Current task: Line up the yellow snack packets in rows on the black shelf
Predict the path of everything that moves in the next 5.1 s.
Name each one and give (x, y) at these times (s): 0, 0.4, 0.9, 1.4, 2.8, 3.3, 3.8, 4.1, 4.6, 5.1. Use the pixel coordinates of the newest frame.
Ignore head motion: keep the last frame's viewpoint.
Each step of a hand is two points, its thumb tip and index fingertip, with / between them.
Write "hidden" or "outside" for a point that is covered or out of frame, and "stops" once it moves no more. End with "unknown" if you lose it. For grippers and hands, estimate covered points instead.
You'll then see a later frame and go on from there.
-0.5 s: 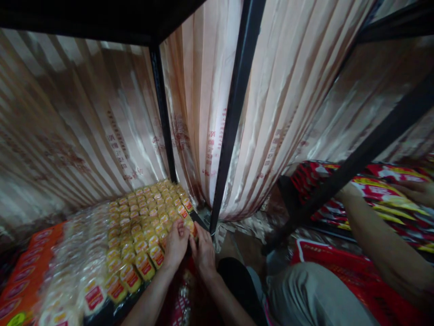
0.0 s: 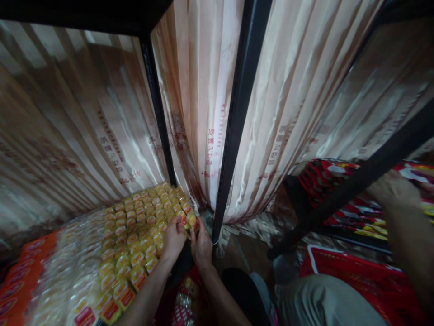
yellow snack packet: hidden hidden hidden hidden hidden hidden hidden hidden (181, 302) (186, 284)
right hand: (194, 230)/(198, 218) (192, 229)/(191, 218) (190, 230)/(188, 220) (191, 232)/(189, 221) unknown

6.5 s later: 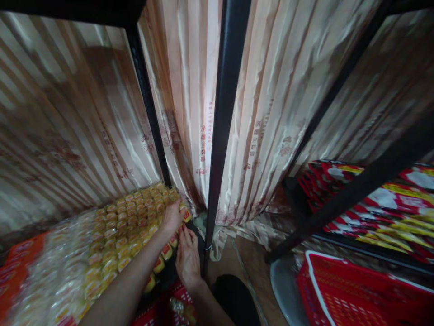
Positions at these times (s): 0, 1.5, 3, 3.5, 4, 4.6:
yellow snack packet: hidden hidden hidden hidden (182, 314) (178, 261)

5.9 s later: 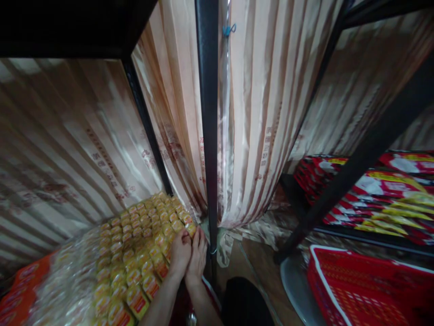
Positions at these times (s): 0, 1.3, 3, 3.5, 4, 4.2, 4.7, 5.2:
yellow snack packet: hidden hidden hidden hidden (191, 310) (191, 303) (187, 254) (186, 239)

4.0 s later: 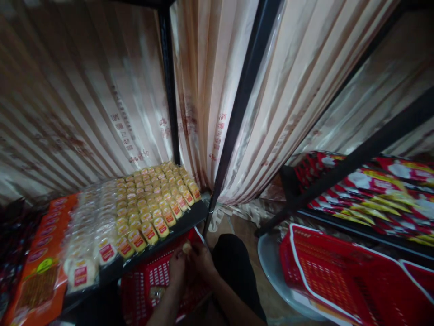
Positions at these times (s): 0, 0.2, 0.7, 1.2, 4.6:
yellow snack packet: (187, 248) (189, 244) (191, 210) (191, 200) (193, 200)
left hand: (187, 248)/(186, 247) (189, 246)/(186, 244) (192, 212)/(188, 210) (190, 200)/(188, 199) (178, 252)/(175, 249)
right hand: (192, 250)/(187, 247) (195, 247)/(190, 242) (197, 216)/(194, 206) (197, 212)/(197, 198) (189, 262)/(184, 261)

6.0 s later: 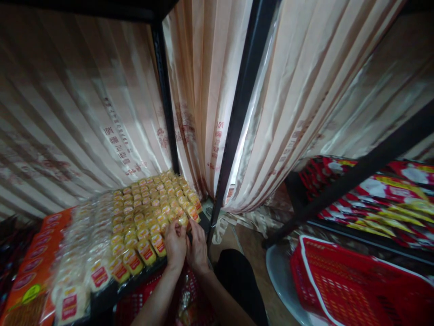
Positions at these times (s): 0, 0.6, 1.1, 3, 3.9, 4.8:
left hand: (182, 225)/(181, 223) (180, 222)/(179, 216) (188, 233)/(191, 229) unknown

